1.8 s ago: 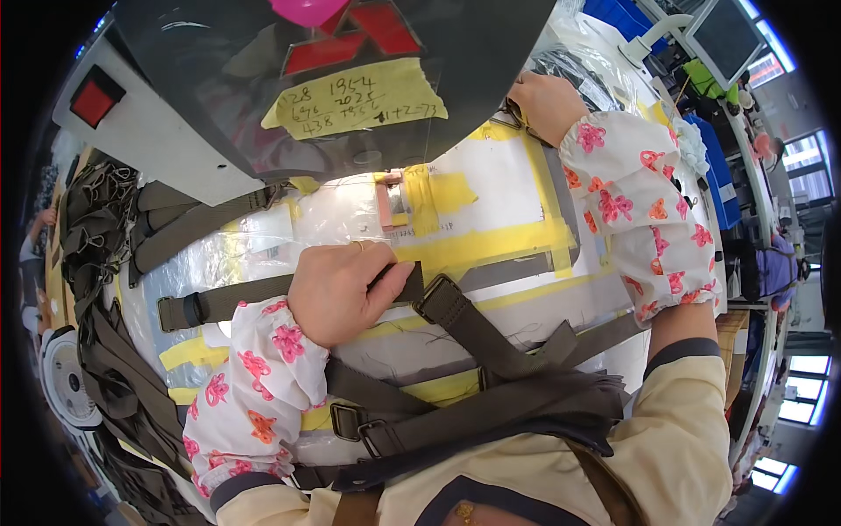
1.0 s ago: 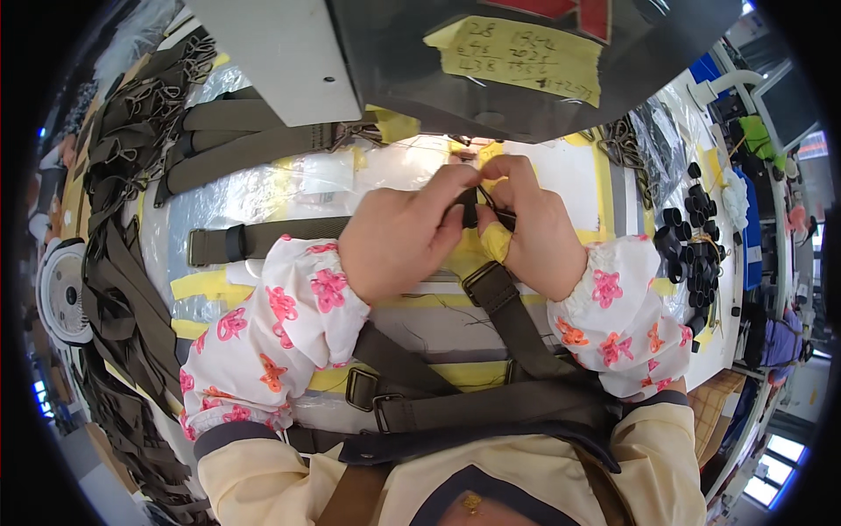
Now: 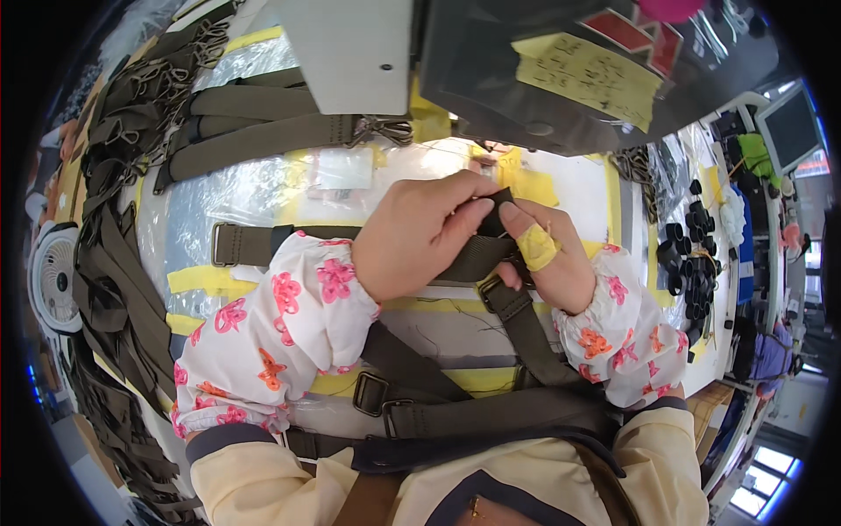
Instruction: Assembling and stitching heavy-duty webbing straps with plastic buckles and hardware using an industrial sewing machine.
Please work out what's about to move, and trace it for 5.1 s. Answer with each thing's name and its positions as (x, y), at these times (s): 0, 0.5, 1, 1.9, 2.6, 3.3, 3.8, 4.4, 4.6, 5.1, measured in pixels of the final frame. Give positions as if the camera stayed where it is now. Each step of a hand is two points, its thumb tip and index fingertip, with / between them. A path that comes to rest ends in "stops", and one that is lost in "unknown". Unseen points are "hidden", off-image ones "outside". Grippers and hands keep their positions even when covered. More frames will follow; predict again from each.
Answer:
olive webbing strap with buckle and black loop: (322, 235) (317, 244) (438, 271) (396, 153) (384, 160) (326, 176) (332, 169) (324, 157) (320, 146) (313, 141)
metal snap hook: (518, 263) (512, 263) (517, 236) (525, 193) (520, 185) (516, 178) (505, 158) (500, 152) (499, 141) (498, 154)
left hand: (482, 211)/(487, 191) (473, 235)/(486, 207) (476, 226)/(468, 216) (446, 198)/(473, 179) (464, 207)/(476, 185) (445, 194)/(475, 180) (442, 191)/(472, 173) (419, 177)/(459, 165) (416, 158)/(450, 149) (415, 153)/(443, 145)
right hand: (505, 206)/(494, 236) (502, 199)/(480, 224) (494, 207)/(488, 226) (489, 204)/(507, 162) (505, 200)/(497, 179) (513, 207)/(501, 182) (510, 211)/(500, 189) (523, 206)/(499, 175) (514, 182)/(502, 162) (511, 190)/(492, 162)

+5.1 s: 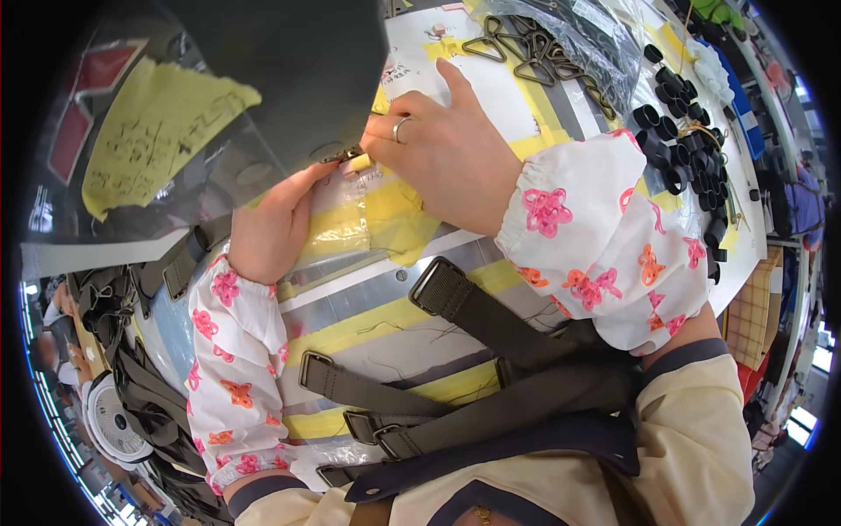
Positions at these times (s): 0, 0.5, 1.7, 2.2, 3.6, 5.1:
olive webbing strap with buckle and black loop: (210, 237) (221, 248) (211, 230) (214, 230) (176, 282) (176, 242)
olive webbing strap with buckle: (513, 335) (513, 335) (513, 335) (513, 335) (513, 335) (324, 308)
metal snap hook: (378, 138) (385, 151) hidden hidden (240, 217) (256, 206)
left hand: (308, 183)/(330, 158) (327, 211)/(346, 185) (314, 183)/(331, 164) (314, 185)/(329, 165) (113, 312)/(104, 282) (162, 302)/(167, 305)
right hand: (422, 163)/(385, 146) (429, 203)/(387, 177) (419, 162)/(390, 152) (422, 167)/(385, 150) (285, 273)/(266, 274) (427, 316)/(413, 279)

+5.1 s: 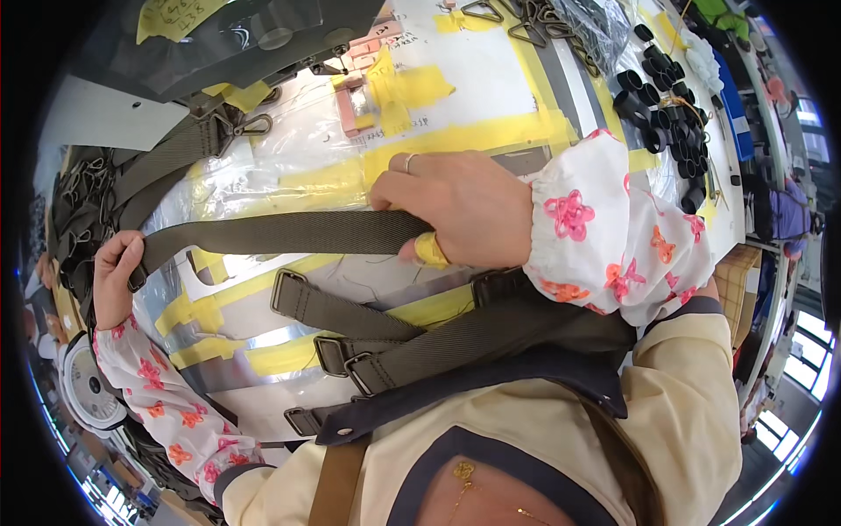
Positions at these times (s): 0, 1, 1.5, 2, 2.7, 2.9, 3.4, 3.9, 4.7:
olive webbing strap with buckle: (302, 233) (232, 217) (235, 200) (223, 206) (240, 207) (234, 211) (285, 186) (231, 211) (218, 189)
metal snap hook: hidden hidden hidden hidden hidden hidden hidden (484, 13) (407, 97)
black keeper loop: hidden hidden (645, 117) (450, 117) (419, 155) (393, 196) (164, 235) (181, 229) (181, 229)
left hand: (137, 241)/(142, 245) (354, 178)/(341, 171) (369, 180)/(354, 171) (376, 192)/(354, 156) (392, 189)/(390, 167) (425, 202)/(402, 158) (190, 236)/(170, 204) (397, 190)/(392, 159) (382, 112)/(366, 105)
right hand: (407, 243)/(395, 203) (470, 188)/(482, 184) (644, 114)/(644, 97) (463, 108)/(445, 107) (426, 163)/(403, 157) (414, 196)/(404, 191) (444, 157)/(416, 130) (503, 19)/(487, 8) (419, 95)/(424, 99)

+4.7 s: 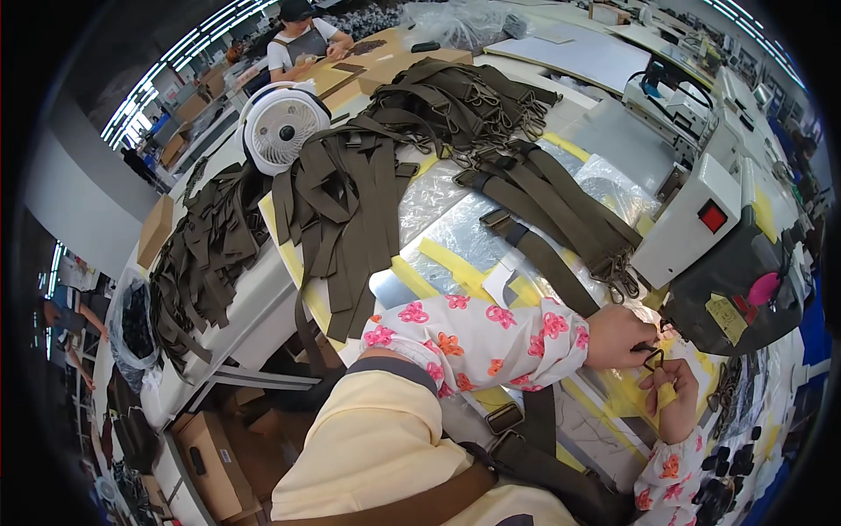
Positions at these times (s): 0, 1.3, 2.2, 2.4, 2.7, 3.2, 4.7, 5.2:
olive webbing strap with buckle: (559, 274) (577, 309) (574, 315) (575, 311) (571, 304) (579, 303) (608, 305) (602, 292)
metal snap hook: (653, 362) hidden (637, 395) (632, 404) (632, 401) (631, 396) (652, 358) (656, 343)
black keeper loop: (515, 233) (515, 233) (515, 233) (515, 233) (515, 233) (515, 233) (534, 256) (524, 241)
left hand: (644, 357)/(642, 345) (623, 377)/(635, 359) (624, 372)/(646, 362) (637, 369)/(648, 359) (634, 360)/(633, 356) (648, 369)/(649, 361) (627, 357)/(644, 351) (611, 361)/(631, 356)
right hand: (659, 367)/(656, 370) (645, 362)/(639, 356) (659, 362)/(635, 368) (656, 362)/(634, 369) (648, 363)/(639, 372) (654, 356)/(644, 363) (646, 367)/(655, 347) (641, 375)/(644, 351)

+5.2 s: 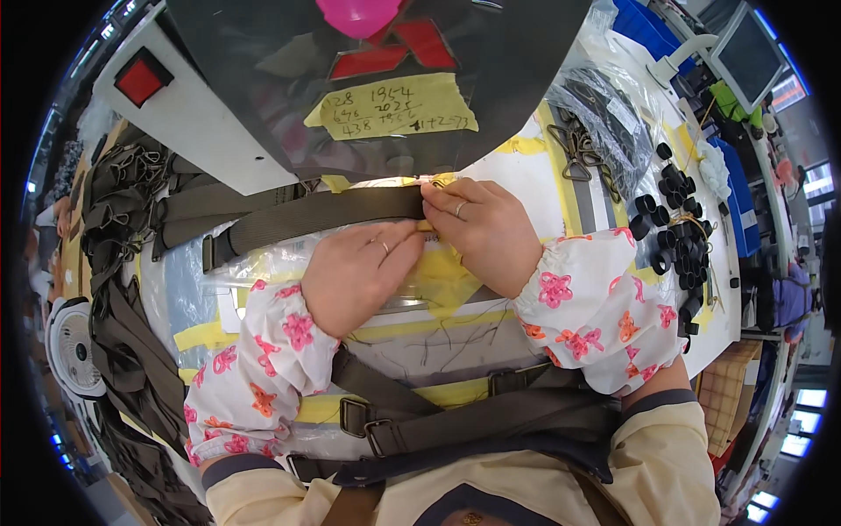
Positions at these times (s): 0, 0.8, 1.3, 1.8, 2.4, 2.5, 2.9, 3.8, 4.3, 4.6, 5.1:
olive webbing strap with buckle: (315, 212) (292, 216) (277, 215) (260, 206) (233, 212) (230, 215) (270, 216) (258, 201) (243, 211) (308, 211) (197, 212)
metal snap hook: (438, 185) (441, 187) (444, 184) hidden hidden hidden (439, 186) hidden hidden (446, 194) (376, 198)
black keeper loop: (223, 247) (222, 239) (222, 234) (224, 221) hidden hidden hidden hidden hidden hidden hidden
left hand: (399, 259)/(413, 233) (387, 231)/(415, 208) (378, 223)/(401, 206) (369, 205)/(397, 187) (367, 200)/(387, 183) (370, 207)/(391, 191) (384, 231)/(396, 218) (374, 194)/(399, 183) (355, 208)/(380, 188) (250, 245)/(242, 210) (139, 213)/(144, 178)
right hand: (455, 230)/(430, 207) (456, 228)/(444, 212) (452, 221)/(446, 210) (456, 203)/(444, 188) (460, 211)/(438, 188) (459, 215)/(437, 191) (458, 233)/(436, 211) (464, 208)/(435, 187) (457, 209)/(427, 189) (466, 222)/(450, 203) (313, 244)/(302, 234)

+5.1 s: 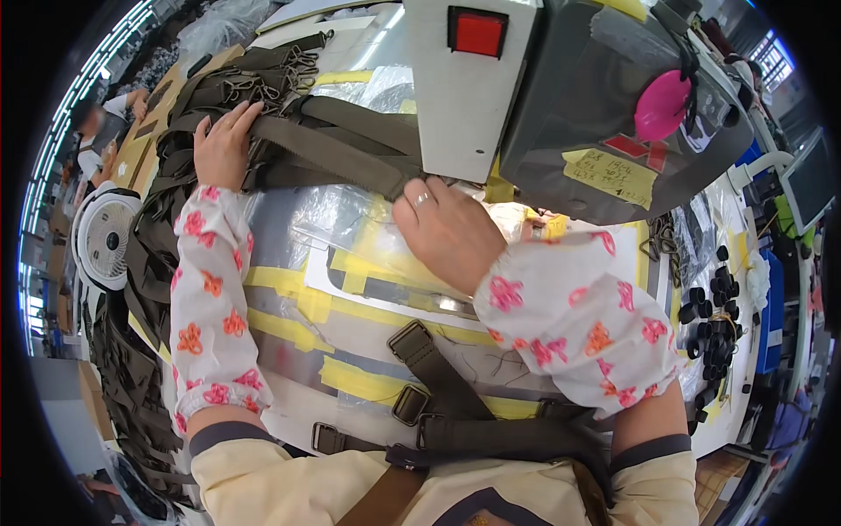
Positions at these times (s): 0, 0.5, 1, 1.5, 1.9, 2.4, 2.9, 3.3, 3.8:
olive webbing strap with buckle: (326, 153) (349, 153) stops
olive webbing strap with buckle: (449, 385) (449, 385) (401, 308) (414, 251) (427, 250) (418, 254) (419, 251) (418, 252) (404, 255)
metal snap hook: (504, 212) (441, 192) stops
black keeper loop: hidden hidden (693, 312) (693, 312) (694, 292) (577, 276) (549, 278) (546, 284) (541, 291)
left hand: (245, 129)/(265, 98) (369, 281)/(392, 242) (272, 208)/(277, 189) (482, 305)/(507, 278) (502, 307)/(510, 285) (516, 309)/(527, 286) (517, 295)/(522, 283) (513, 303)/(525, 277) (546, 313)/(545, 269)
right hand: (432, 229)/(427, 216) (538, 385)/(537, 364) (471, 344)/(455, 359) (544, 306)/(549, 301) (683, 301)/(689, 297) (580, 274)/(564, 253) (564, 278)/(539, 263) (549, 290)/(532, 266) (532, 305)/(524, 299)

